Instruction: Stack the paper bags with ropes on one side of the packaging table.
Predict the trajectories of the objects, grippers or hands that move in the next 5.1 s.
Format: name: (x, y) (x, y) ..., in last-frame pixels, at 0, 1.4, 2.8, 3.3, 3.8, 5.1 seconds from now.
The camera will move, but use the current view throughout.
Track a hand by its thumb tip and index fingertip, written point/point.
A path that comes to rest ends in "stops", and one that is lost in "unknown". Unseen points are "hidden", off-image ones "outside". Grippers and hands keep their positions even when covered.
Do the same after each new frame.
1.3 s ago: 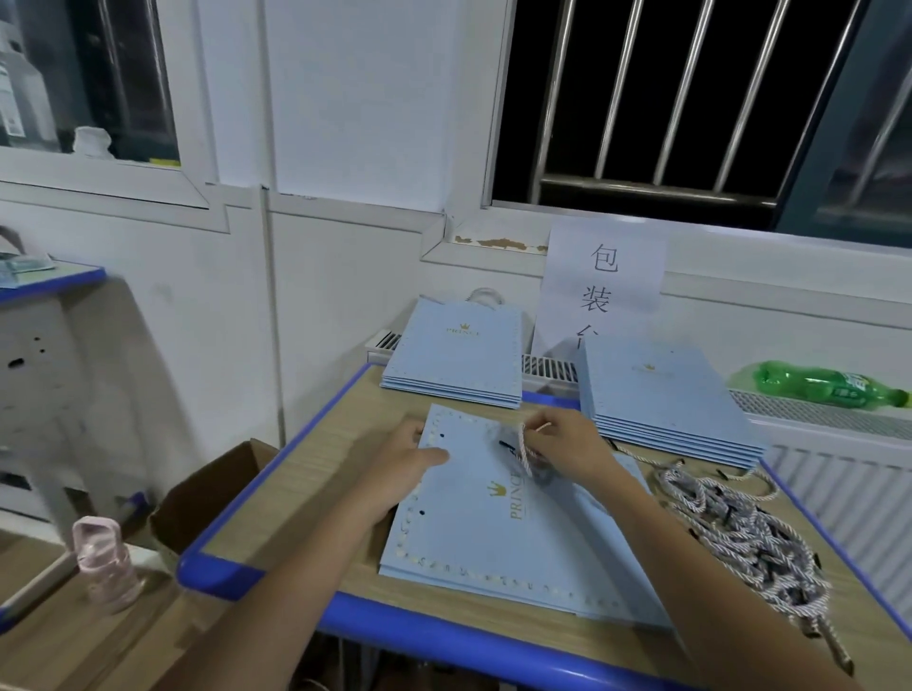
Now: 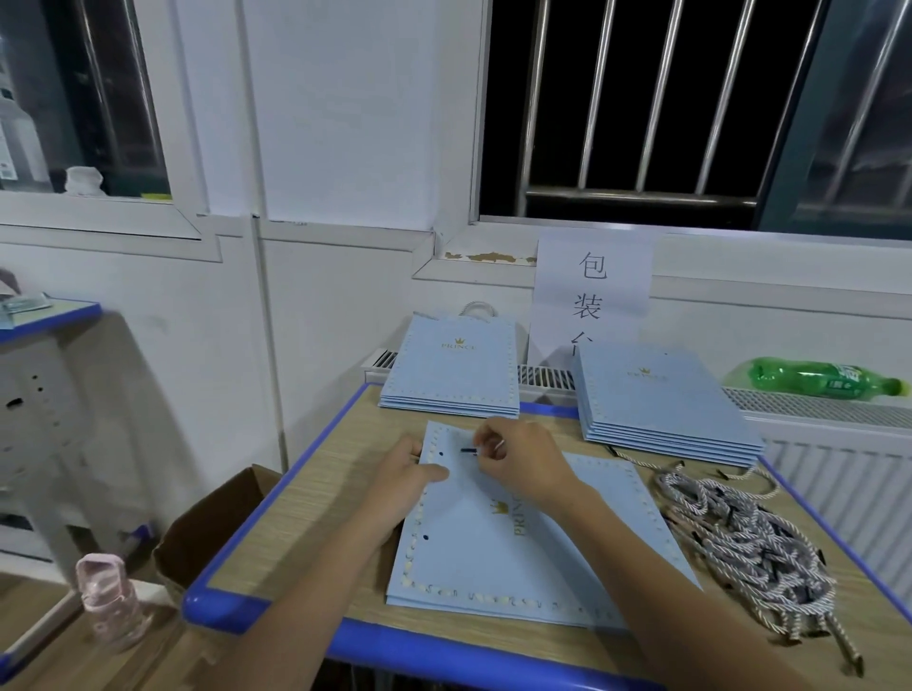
light blue PRINCE paper bag: (530, 530) (549, 536) (520, 521) (521, 509) (526, 507) (534, 498)
white twisted rope handle: (499, 446) (545, 506) (488, 450) (466, 421) (496, 439) (502, 440)
left hand: (446, 471)/(436, 464) (445, 458)/(453, 451) (422, 446)/(436, 452) (424, 445)/(418, 464) (429, 440)/(434, 451) (407, 477)/(428, 474)
right hand: (487, 450)/(474, 449) (462, 443)/(456, 441) (486, 460)/(488, 449) (501, 367)/(509, 383) (494, 438)/(513, 412) (440, 475)/(419, 470)

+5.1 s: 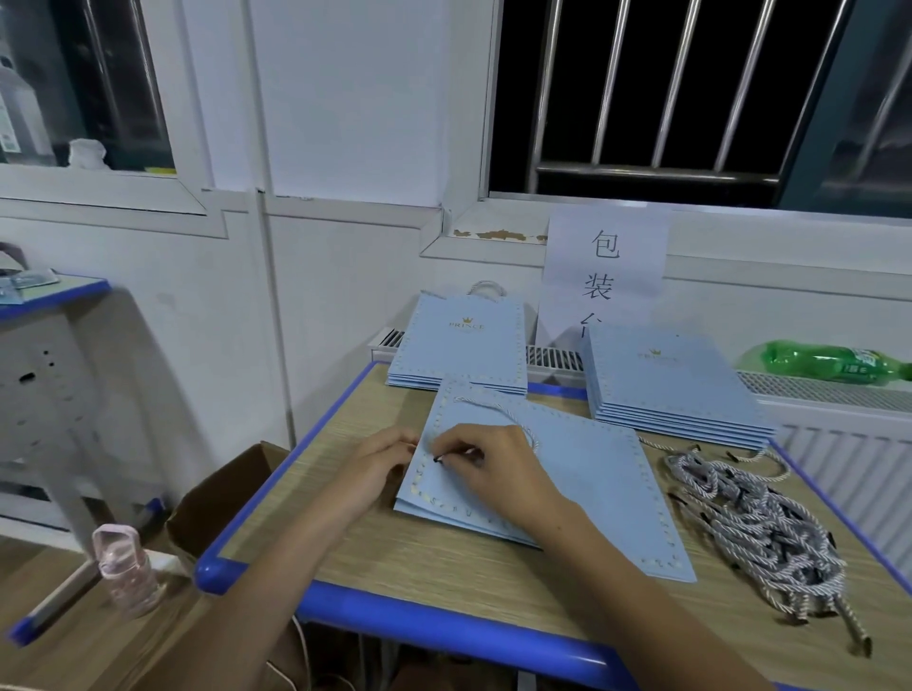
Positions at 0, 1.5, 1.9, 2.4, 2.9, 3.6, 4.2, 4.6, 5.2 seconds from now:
light blue PRINCE paper bag: (542, 477) (558, 483) (556, 487) (547, 487) (542, 494) (539, 437) (553, 521) (545, 554) (565, 550)
white twisted rope handle: (510, 419) (498, 425) (462, 435) (379, 411) (384, 427) hidden hidden (465, 398) (463, 416)
left hand: (414, 454)/(436, 452) (444, 470)/(442, 425) (470, 456)/(456, 467) (384, 381)/(393, 382) (370, 412)/(356, 400) (437, 439)/(461, 404) (440, 374)/(437, 384) (464, 400)/(465, 390) (483, 449)/(475, 453)
right hand: (447, 453)/(427, 447) (460, 439)/(454, 458) (461, 427)/(450, 422) (473, 481)/(473, 439) (480, 497)/(483, 452) (529, 440)/(542, 462) (611, 433)/(598, 437) (590, 460)/(599, 455) (653, 430)/(650, 429)

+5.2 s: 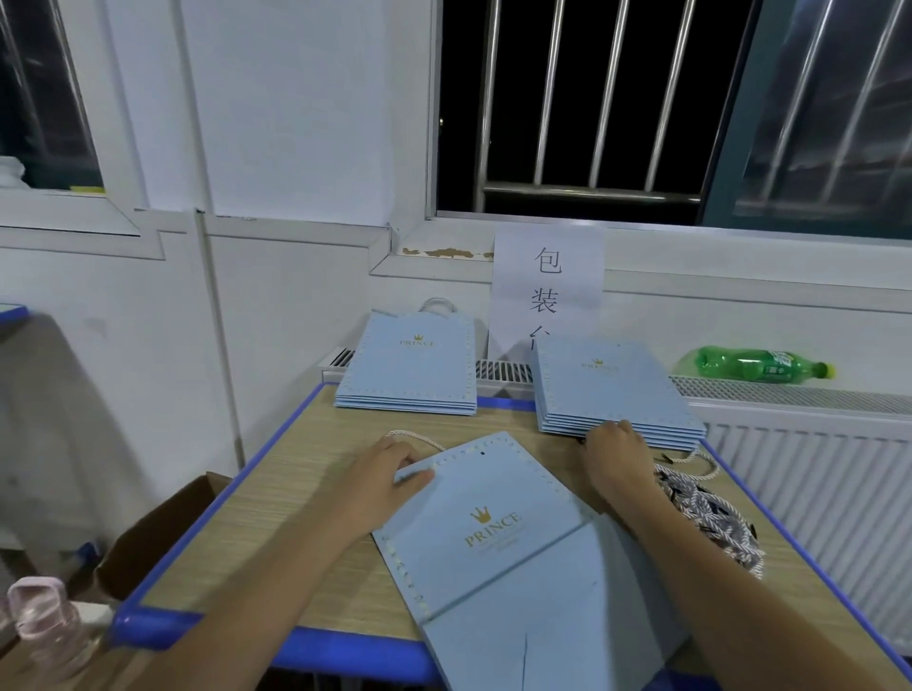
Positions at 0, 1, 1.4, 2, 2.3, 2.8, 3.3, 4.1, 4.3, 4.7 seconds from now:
light blue PRINCE paper bag: (513, 563) (491, 566) (490, 565) (490, 567) (490, 570) (489, 569) (492, 565) (488, 538) (479, 527) (494, 527)
white twisted rope handle: (616, 456) (535, 472) (538, 473) (528, 468) (528, 467) (527, 467) (475, 435) (499, 425) (504, 412) (462, 437)
left hand: (431, 467)/(423, 472) (415, 455)/(397, 453) (426, 463)/(439, 465) (438, 462)/(451, 462) (438, 464)/(448, 474) (443, 452)/(424, 467) (419, 466)/(437, 457) (396, 445)/(408, 439) (385, 441)/(402, 439) (389, 433)/(391, 458)
right hand: (595, 437)/(593, 437) (448, 455)/(440, 458) (444, 452)/(438, 456) (437, 463)/(438, 457) (437, 465)/(440, 464) (444, 463)/(440, 462) (455, 444)/(455, 441) (539, 409)/(548, 413) (553, 394)/(571, 410) (442, 459)/(443, 467)

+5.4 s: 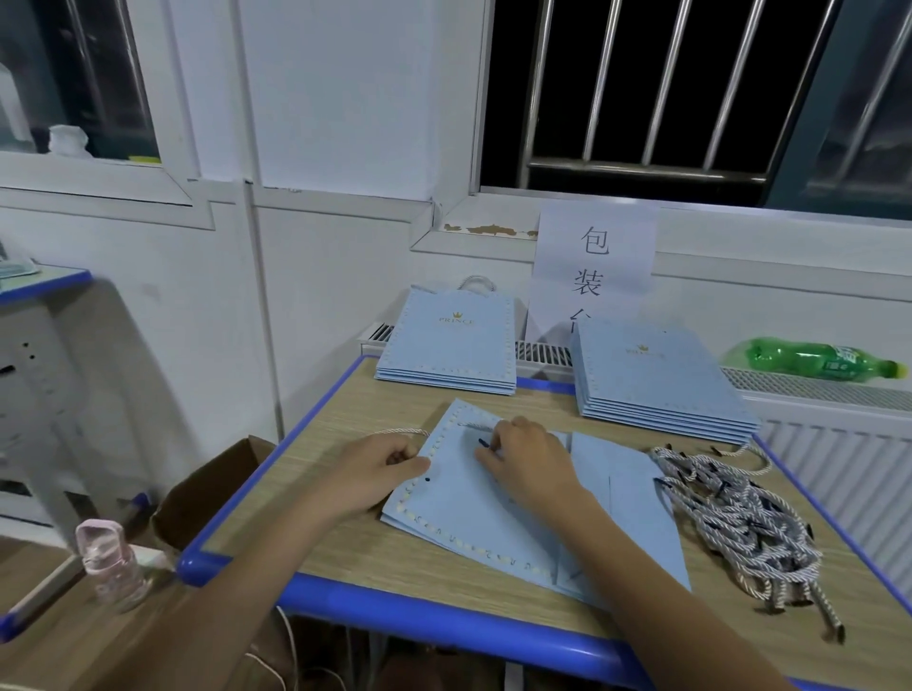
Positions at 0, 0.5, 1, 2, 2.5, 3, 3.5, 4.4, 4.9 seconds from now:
light blue PRINCE paper bag: (534, 502) (538, 496) (541, 495) (531, 493) (539, 491) (529, 492) (533, 497) (520, 496) (541, 391)
white twisted rope handle: (399, 432) (399, 432) (399, 432) (399, 432) (399, 432) (399, 432) (399, 432) (399, 432) (394, 244)
white twisted rope handle: (492, 439) (452, 453) (459, 452) (489, 431) (496, 427) (424, 405) (433, 434) (403, 402) (418, 306)
left hand: (429, 458)/(412, 476) (396, 455)/(431, 461) (418, 464)/(439, 456) (413, 434)/(418, 454) (424, 472)/(444, 461) (445, 416)/(450, 448) (410, 449)/(424, 448) (432, 473)/(403, 478) (421, 283)/(450, 283)
right hand: (483, 439)/(497, 441) (440, 444)/(426, 446) (441, 457)/(432, 455) (431, 457)/(427, 459) (442, 440)/(436, 459) (435, 397)/(412, 375) (489, 481)/(483, 439) (408, 618)/(432, 469) (494, 262)/(493, 289)

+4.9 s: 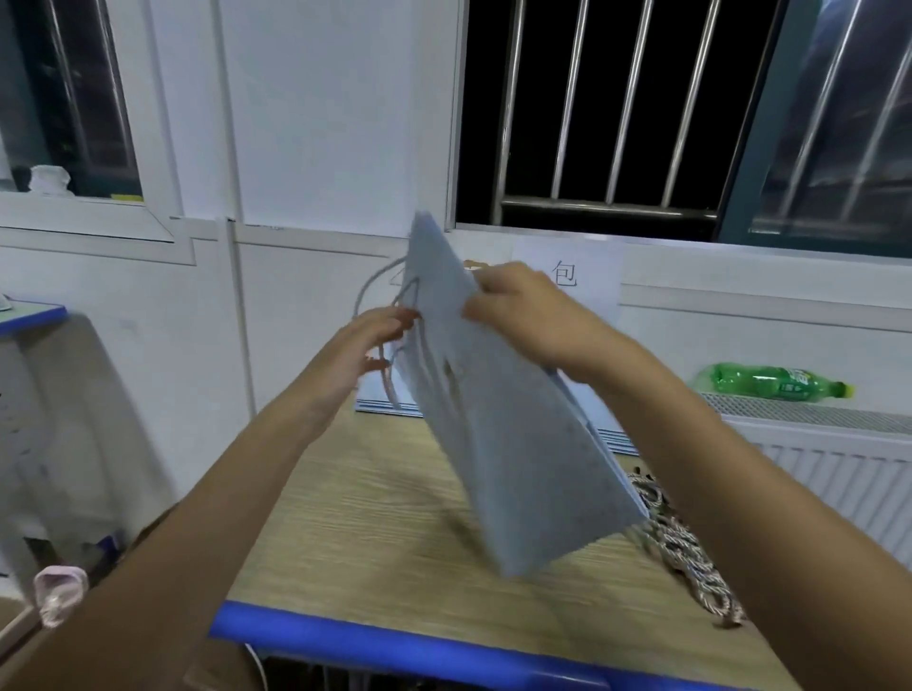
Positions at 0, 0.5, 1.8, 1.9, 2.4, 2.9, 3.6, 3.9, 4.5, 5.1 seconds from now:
light blue PRINCE paper bag: (506, 420) (495, 571) (480, 557) (480, 554) (471, 499) (452, 377) (433, 358) stops
light blue PRINCE paper bag: (624, 394) (624, 394) (624, 394) (624, 394) (624, 394) (624, 394) (624, 394) (624, 394) (618, 390) (609, 362)
white twisted rope handle: (363, 292) hidden (461, 433) hidden hidden hidden hidden hidden hidden hidden
white twisted rope handle: (392, 342) (445, 438) (471, 436) (471, 436) hidden hidden hidden hidden hidden hidden
left hand: (394, 321)/(421, 321) (421, 429)/(426, 441) (447, 466)/(417, 429) (441, 464)/(391, 427) (407, 430)/(413, 395) (386, 397)/(393, 377) (381, 379)/(386, 359) (376, 377)/(371, 362) (586, 413)/(562, 390) (561, 400)/(547, 375)
right hand: (459, 303)/(459, 328) (546, 501)/(534, 473) (502, 468)/(520, 435) (504, 468)/(542, 436) (534, 445)/(530, 401) (517, 347)/(514, 343) (469, 387)/(492, 370) (459, 389)/(487, 369) (650, 407)/(690, 404) (664, 392)/(700, 374)

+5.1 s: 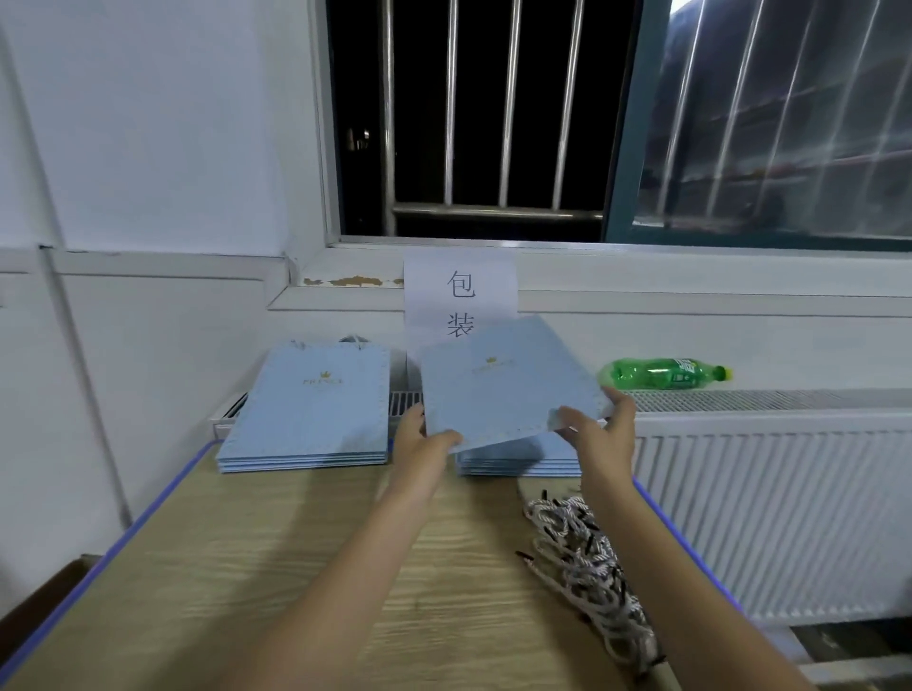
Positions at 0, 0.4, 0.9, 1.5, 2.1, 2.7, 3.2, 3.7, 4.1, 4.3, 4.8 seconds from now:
light blue PRINCE paper bag: (506, 382) (388, 519) (372, 610) (390, 601) (396, 604) (407, 593) (410, 590) (412, 594) stops
white twisted rope handle: hidden hidden hidden (553, 488) (471, 531) (446, 528) (447, 529) (441, 524) (440, 524) (435, 524) (434, 521)
left hand: (456, 434)/(441, 405) (270, 461)/(240, 438) (266, 569)/(236, 563) (281, 559)/(254, 556) (303, 572)/(303, 554) (258, 517)/(289, 532) (285, 524)/(311, 511) (273, 526)/(270, 539) (292, 521)/(313, 524) (281, 505)/(290, 525) (297, 532)/(305, 504)
right hand: (560, 412)/(592, 388) (510, 493)/(506, 474) (508, 489)/(503, 493) (526, 437)/(536, 456) (318, 482)/(312, 489) (304, 509)/(300, 514) (308, 500)/(302, 507) (316, 504)/(309, 507) (316, 502)/(312, 510) (321, 487)/(315, 503) (324, 485)/(318, 502)

